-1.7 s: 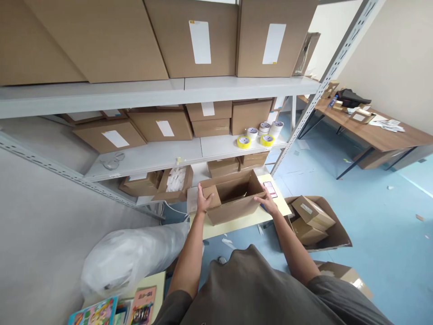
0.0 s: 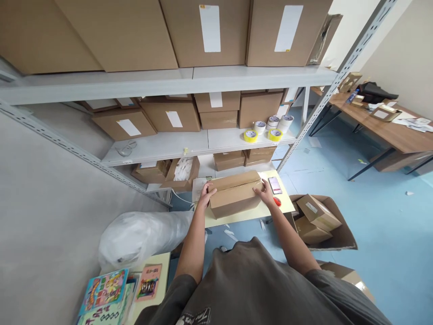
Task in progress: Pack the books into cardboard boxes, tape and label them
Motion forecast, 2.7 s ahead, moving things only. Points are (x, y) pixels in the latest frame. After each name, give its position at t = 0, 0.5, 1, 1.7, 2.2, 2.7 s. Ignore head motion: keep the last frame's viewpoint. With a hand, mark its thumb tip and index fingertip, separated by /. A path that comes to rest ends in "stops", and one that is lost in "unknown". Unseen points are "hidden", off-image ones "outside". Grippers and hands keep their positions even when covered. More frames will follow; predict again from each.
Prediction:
long brown cardboard box: (235, 193) (235, 193) (234, 194) (231, 190) (238, 195) (257, 197)
orange and blue tape dispenser: (277, 201) (277, 201) (277, 201) (266, 198) (271, 199) (291, 184)
right hand: (254, 189)/(261, 179) (257, 182)/(261, 182) (257, 182)/(258, 181) (271, 197)/(272, 196) (276, 202)/(276, 202) (299, 191)/(300, 193)

